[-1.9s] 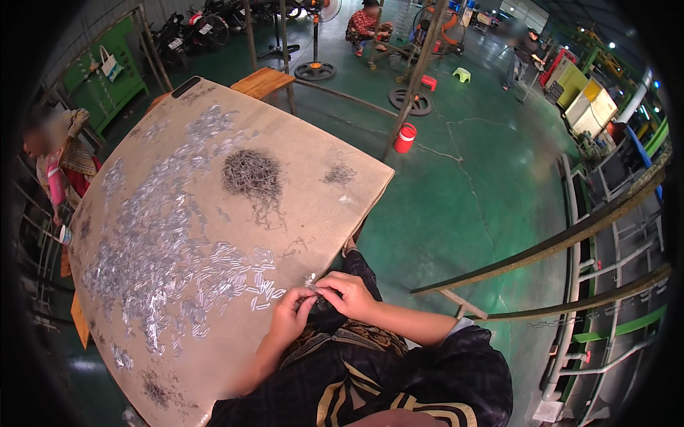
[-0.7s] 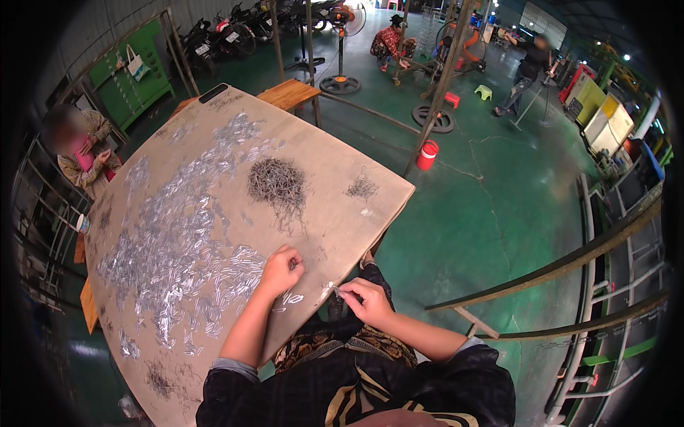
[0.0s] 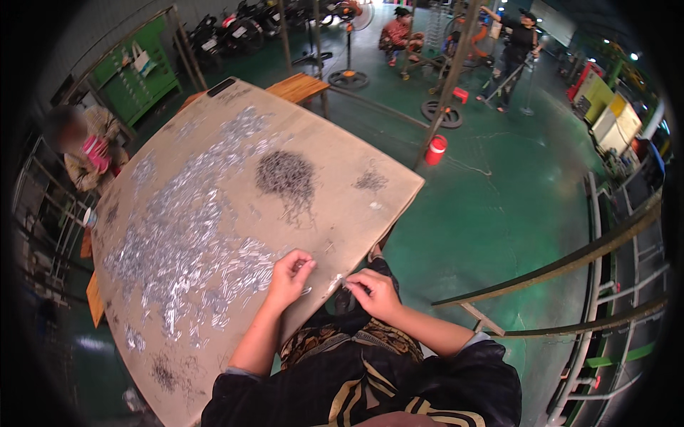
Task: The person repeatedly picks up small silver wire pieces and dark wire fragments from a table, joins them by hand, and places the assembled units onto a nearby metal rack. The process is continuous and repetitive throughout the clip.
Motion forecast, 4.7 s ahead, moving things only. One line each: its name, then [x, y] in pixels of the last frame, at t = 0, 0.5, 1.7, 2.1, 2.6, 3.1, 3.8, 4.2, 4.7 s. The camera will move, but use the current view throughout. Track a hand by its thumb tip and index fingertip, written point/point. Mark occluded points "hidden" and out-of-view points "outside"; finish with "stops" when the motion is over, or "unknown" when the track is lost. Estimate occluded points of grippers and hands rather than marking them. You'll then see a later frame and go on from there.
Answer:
left hand: [311, 263]/[309, 263] [334, 286]/[332, 283] [345, 307]/[343, 303] [340, 306]/[339, 305] [342, 306]/[341, 305] [346, 305]/[343, 303] [345, 314]/[342, 309] [342, 311]/[340, 308] [338, 294]/[334, 291]

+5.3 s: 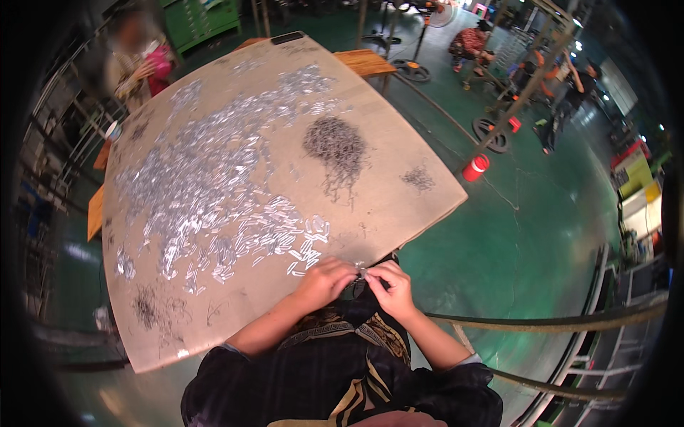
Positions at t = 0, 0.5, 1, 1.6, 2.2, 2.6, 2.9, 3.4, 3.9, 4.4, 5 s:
chain of silver links and wire hooks: [360, 276] [358, 275] [357, 276] [356, 274] [355, 277] [356, 277] [371, 282] [429, 287] [544, 309] [592, 358] [604, 393]
left hand: [350, 274]/[352, 269] [328, 247]/[328, 244] [339, 250]/[339, 246] [351, 270]/[349, 268] [349, 274]/[347, 271] [353, 277]/[350, 274] [369, 280]/[366, 278] [373, 268]/[367, 265] [370, 265]/[359, 267] stops
right hand: [367, 276]/[368, 272] [362, 276]/[363, 272] [363, 275]/[364, 270] [361, 278]/[362, 274] [361, 279]/[363, 276] [359, 282]/[361, 277] [367, 282]/[372, 278] [456, 269]/[461, 269] [592, 294]/[590, 296] unknown

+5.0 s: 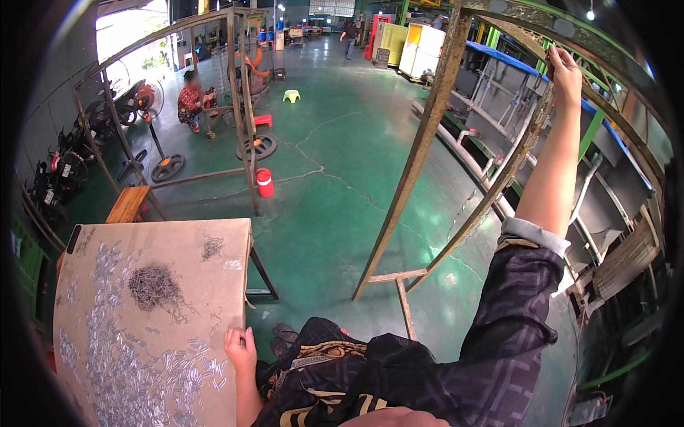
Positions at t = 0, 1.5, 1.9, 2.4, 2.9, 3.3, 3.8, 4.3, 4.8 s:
chain of silver links and wire hooks: [504, 162] [516, 163] hidden hidden hidden hidden hidden [488, 177] [488, 177]
silver link with wire hook: hidden hidden hidden hidden hidden [227, 353] [227, 326] [235, 317] [399, 268]
left hand: [248, 330]/[245, 339] [250, 331]/[246, 337] [204, 343]/[202, 341] [219, 335]/[217, 335] [207, 331]/[206, 328] [200, 341]/[198, 338] [220, 328]/[219, 327] [232, 322]/[229, 319] [251, 329]/[250, 328]
right hand: [548, 43]/[543, 49] [565, 60]/[566, 59] [382, 141]/[379, 128] [244, 360]/[240, 354] [234, 364]/[233, 361] [232, 353]/[227, 349] [232, 329]/[229, 325] [242, 317]/[243, 313] [398, 267]/[395, 269]

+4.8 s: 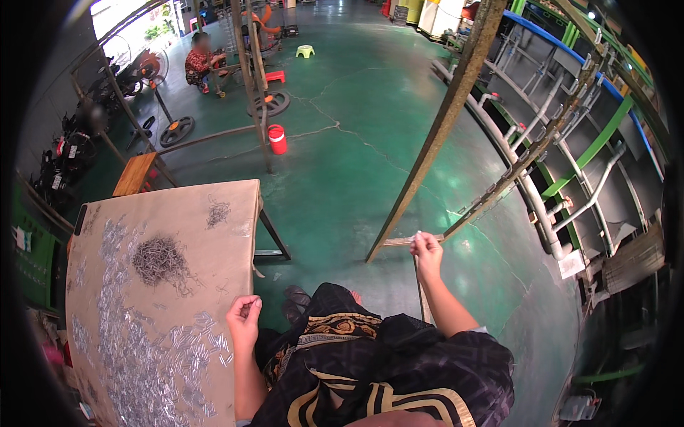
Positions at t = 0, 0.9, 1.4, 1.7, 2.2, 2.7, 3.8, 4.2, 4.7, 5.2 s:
silver link with wire hook: [417, 236] [456, 232] [452, 226] [457, 224] [454, 227] [448, 233] [453, 230] [461, 224] [463, 226] [455, 225]
right hand: [416, 236]/[413, 237] [461, 230]/[457, 232] [455, 224]/[452, 226] [462, 221]/[458, 224] [458, 225]/[455, 228] [450, 228]/[448, 231] [454, 230]/[452, 232] [462, 222]/[460, 224] [463, 225]/[461, 226] [456, 223]/[454, 225]

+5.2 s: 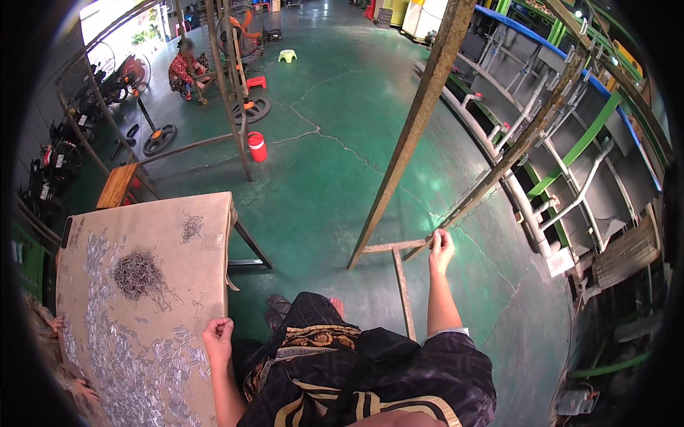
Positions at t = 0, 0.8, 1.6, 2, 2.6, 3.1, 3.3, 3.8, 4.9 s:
left hand: [230, 323]/[229, 322] [229, 323]/[228, 322] [229, 323]/[228, 322] [228, 323]/[228, 321] [233, 323]/[231, 322] [234, 334]/[232, 332] [209, 321]/[207, 319] [204, 325]/[205, 325] [182, 346]/[181, 346]
right hand: [436, 231]/[434, 232] [444, 230]/[441, 234] [435, 223]/[432, 226] [433, 225]/[431, 228] [424, 235]/[428, 232] [326, 279]/[325, 274] [284, 283]/[282, 277] [200, 300]/[199, 296] [194, 341]/[192, 338]

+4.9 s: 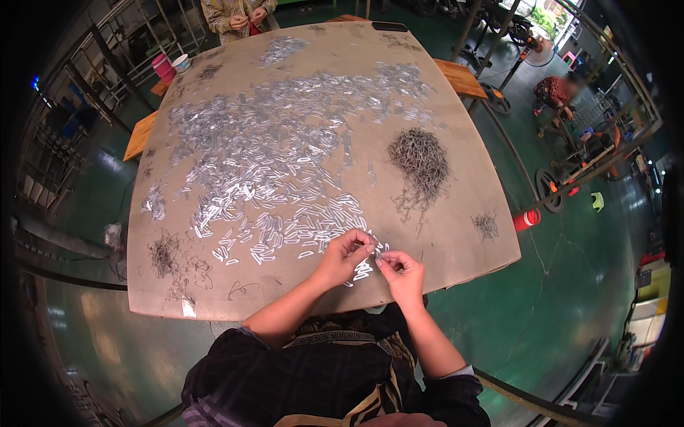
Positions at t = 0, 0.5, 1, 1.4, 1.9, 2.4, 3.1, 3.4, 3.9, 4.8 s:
tangled clump of dark wire hooks: [419, 157] [419, 157] [419, 157] [419, 157] [419, 157] [425, 160] [433, 151] [437, 162] stops
silver link with wire hook: [377, 255] [374, 260] [373, 269] [381, 274] [403, 271] [432, 273] [461, 273] [457, 272] [450, 274] [435, 272]
left hand: [371, 249]/[370, 247] [370, 253]/[370, 252] [370, 269]/[369, 266] [378, 275]/[377, 271] [392, 280]/[392, 272] [422, 164]/[418, 139] [429, 151]/[423, 127] [431, 157]/[426, 131] [397, 208]/[407, 199] [397, 189]/[394, 187]
right hand: [378, 261]/[380, 257] [379, 264]/[382, 260] [386, 256]/[387, 248] [389, 257]/[389, 253] [407, 271]/[409, 266] [438, 278]/[441, 273] [465, 276]/[467, 273] [462, 276]/[465, 272] [455, 277]/[458, 273] [440, 275]/[443, 270]

